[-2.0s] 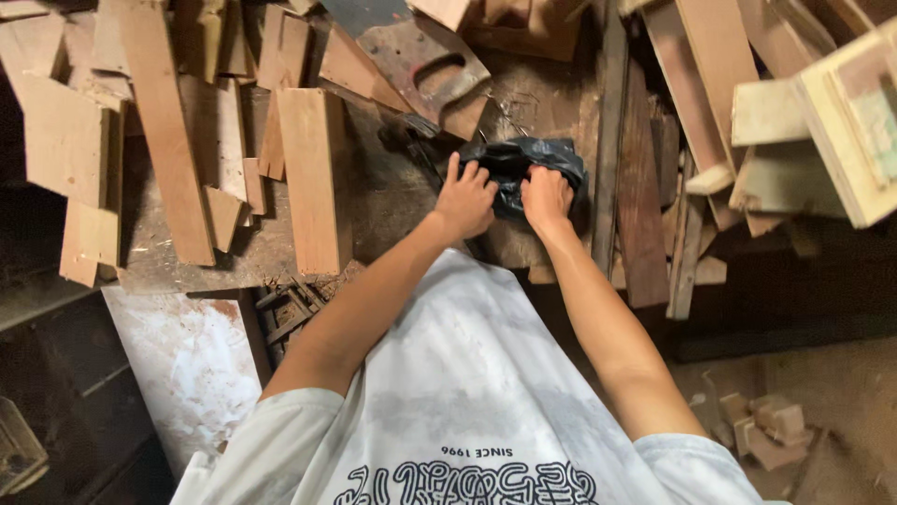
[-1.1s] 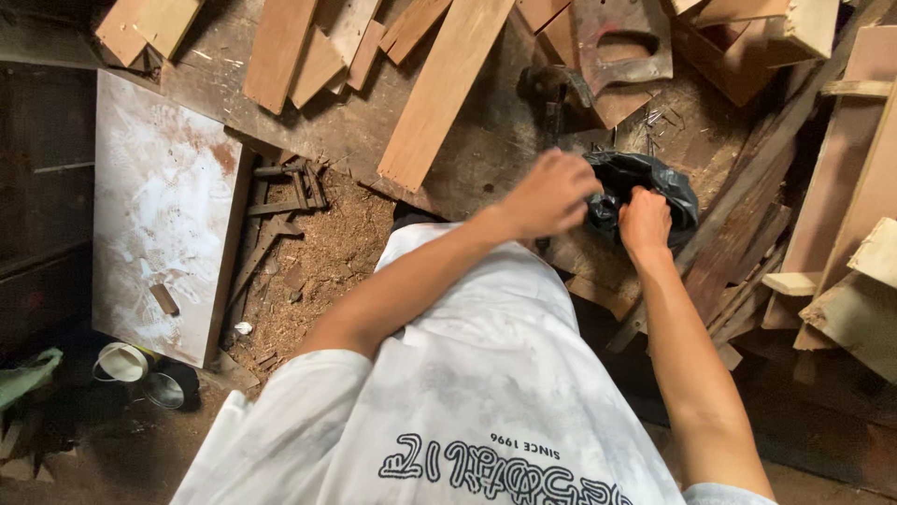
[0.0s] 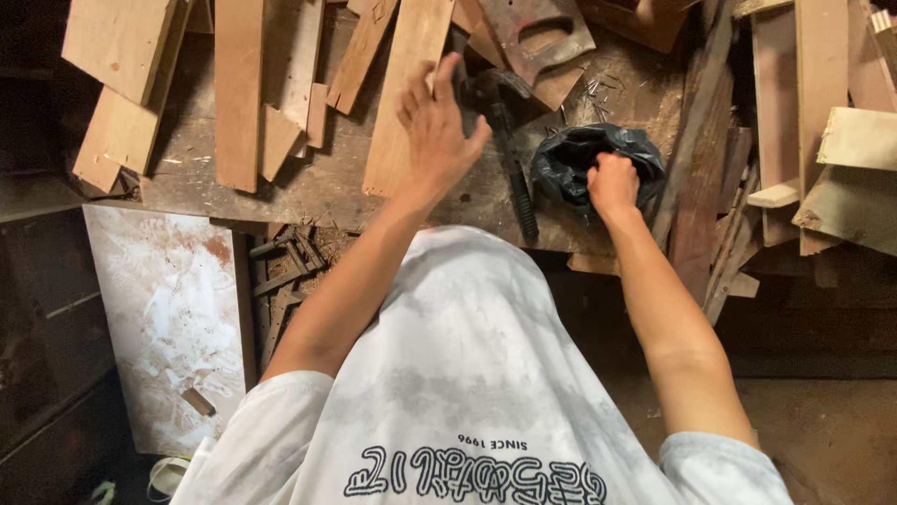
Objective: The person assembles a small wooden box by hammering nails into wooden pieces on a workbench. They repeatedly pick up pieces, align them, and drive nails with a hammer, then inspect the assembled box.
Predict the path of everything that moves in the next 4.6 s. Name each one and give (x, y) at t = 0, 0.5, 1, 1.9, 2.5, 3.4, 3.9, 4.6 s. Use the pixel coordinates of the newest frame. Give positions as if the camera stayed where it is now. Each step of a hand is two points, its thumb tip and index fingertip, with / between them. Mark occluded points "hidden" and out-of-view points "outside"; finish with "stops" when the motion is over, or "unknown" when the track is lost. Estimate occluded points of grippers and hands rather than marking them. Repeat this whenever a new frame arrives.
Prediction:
black-handled claw hammer: (509, 147) (509, 147) (509, 147) (509, 147) (509, 147) (509, 147) (523, 130) (387, 78)
left hand: (480, 122)/(450, 61) (424, 121)/(372, 64) (422, 125)/(385, 82) (429, 134)/(420, 123) (429, 129)/(425, 122) (455, 150)/(451, 145) (419, 163)/(416, 159) (373, 150)/(379, 154)
right hand: (592, 170)/(597, 164) (585, 170)/(593, 167) (571, 149)/(573, 161) (476, 127)/(470, 142) (467, 140)/(465, 155) (469, 125)/(467, 139) (515, 150)/(528, 145) (443, 106)/(406, 61)

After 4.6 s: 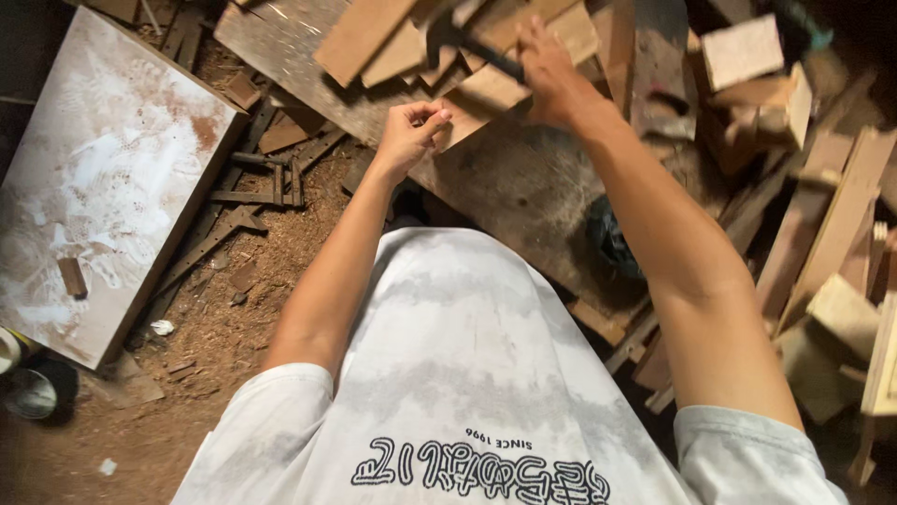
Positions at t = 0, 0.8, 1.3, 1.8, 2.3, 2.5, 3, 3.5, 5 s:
small open wooden box: (505, 81) (517, 155) (524, 176) (519, 178) (517, 178) (520, 177) (518, 177) (517, 164) (504, 174)
black-handled claw hammer: (502, 62) (548, 122) (578, 161) (569, 156) (555, 151) (554, 150) (552, 148) (554, 106) (494, 113)
small metal nail: hidden hidden (486, 109) (477, 109) (476, 102) (476, 99) (471, 104) (469, 91) (467, 99)
left hand: (446, 113)/(446, 121) (461, 99)/(467, 102) (481, 109)/(486, 112) (471, 106)/(476, 110) (473, 100)/(476, 102) (475, 99)/(478, 101) (467, 106)/(470, 98) stops
right hand: (524, 116)/(522, 60) (514, 199)/(560, 180) (530, 188)/(548, 182) (527, 181)/(547, 182) (521, 179)/(544, 180) (522, 177)/(542, 179) (522, 175)/(545, 175) (528, 130)/(548, 133) (480, 138)/(502, 135)

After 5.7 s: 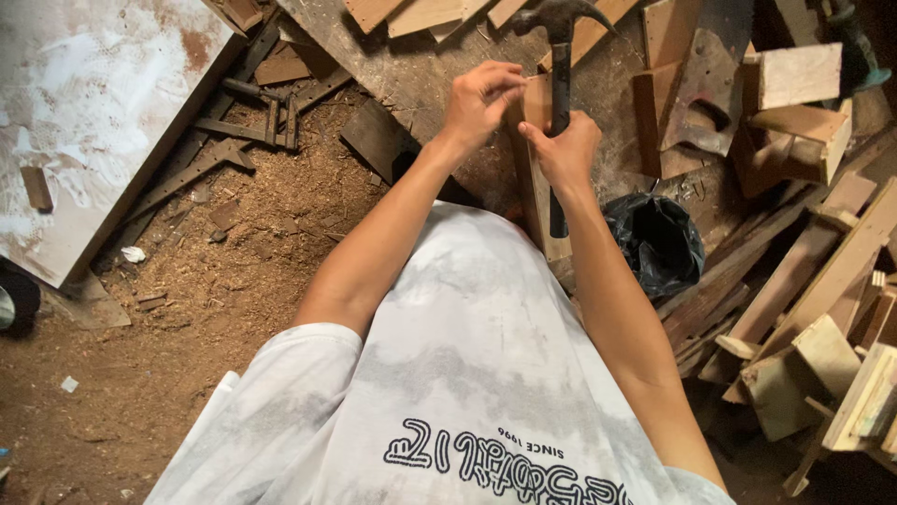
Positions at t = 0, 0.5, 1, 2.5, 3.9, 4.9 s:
black-handled claw hammer: (561, 104) (555, 106) (574, 108) (583, 146) (583, 134) (564, 149)
left hand: (519, 91)/(524, 83) (517, 80)/(523, 72) (518, 79)/(519, 77) (531, 99)/(516, 63) (530, 101)/(518, 52) (530, 102)/(521, 57)
right hand: (520, 125)/(543, 135) (519, 122)/(543, 131) (552, 116)/(558, 128) (565, 151)/(573, 166) (562, 135)/(564, 152) (552, 157)/(559, 164)

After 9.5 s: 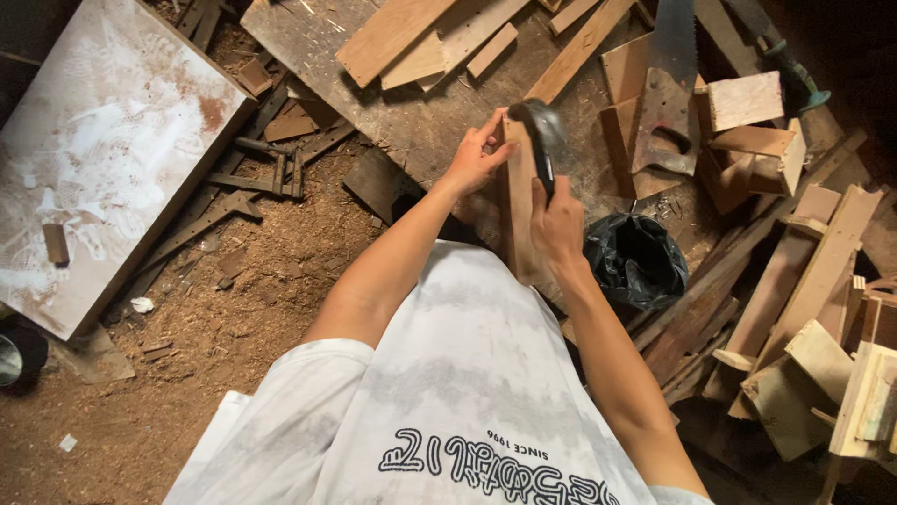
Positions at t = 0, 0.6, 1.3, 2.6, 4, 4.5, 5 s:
small open wooden box: (523, 196) (521, 198) (521, 199) (513, 171) (510, 142) (524, 159) (504, 149)
black-handled claw hammer: (545, 171) (539, 173) (542, 181) (575, 192) (650, 195) stops
left hand: (513, 149)/(503, 109) (515, 153)/(506, 110) (513, 155)/(506, 110) (528, 167)/(491, 148) (487, 129)/(495, 125) (505, 145)/(510, 119) (466, 136)/(472, 116)
right hand: (534, 184)/(544, 192) (532, 187)/(546, 195) (532, 190)/(541, 198) (528, 204)/(544, 204) (516, 185)/(520, 159) (530, 193)/(547, 175) (491, 182)/(495, 182)

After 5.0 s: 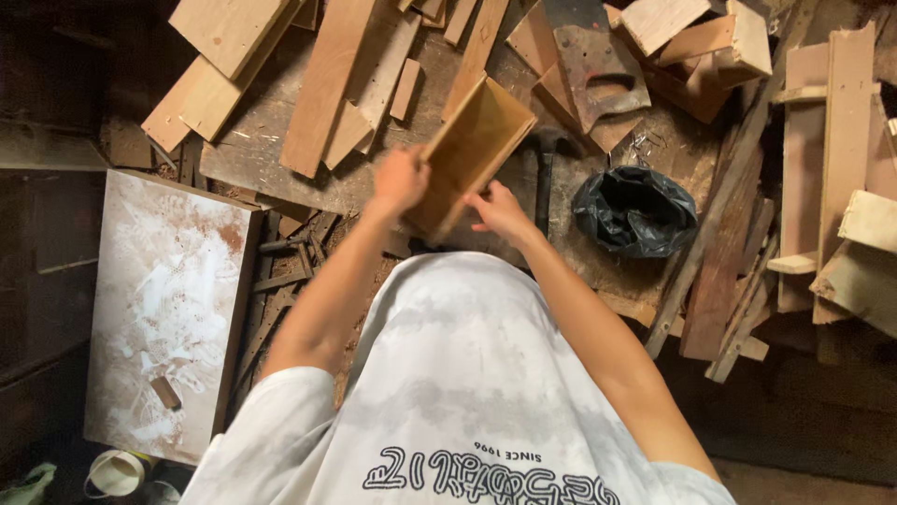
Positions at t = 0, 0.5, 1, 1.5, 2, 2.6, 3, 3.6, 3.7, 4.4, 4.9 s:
small open wooden box: (467, 157) (445, 160) (471, 144) (482, 177) (467, 179) (459, 145) (453, 168) (459, 167) (465, 165) (432, 136) (433, 170)
left hand: (426, 165)/(424, 145) (416, 148)/(419, 133) (442, 151)/(458, 127) (414, 142)/(409, 157) (398, 144)/(395, 148) (377, 131)/(387, 144) (385, 173)/(383, 167) (460, 213)/(444, 167) (465, 220)/(449, 169) (432, 176)/(421, 184) (388, 189)/(367, 176)
right hand: (468, 193)/(477, 189) (491, 173)/(525, 141) (539, 177)/(530, 167) (552, 173)/(558, 158) (555, 187)/(544, 183) (537, 186)/(537, 172) (534, 195)/(534, 182) (524, 183)/(522, 173) (526, 178)/(529, 164) (454, 104)/(443, 76) (417, 150)/(401, 126)

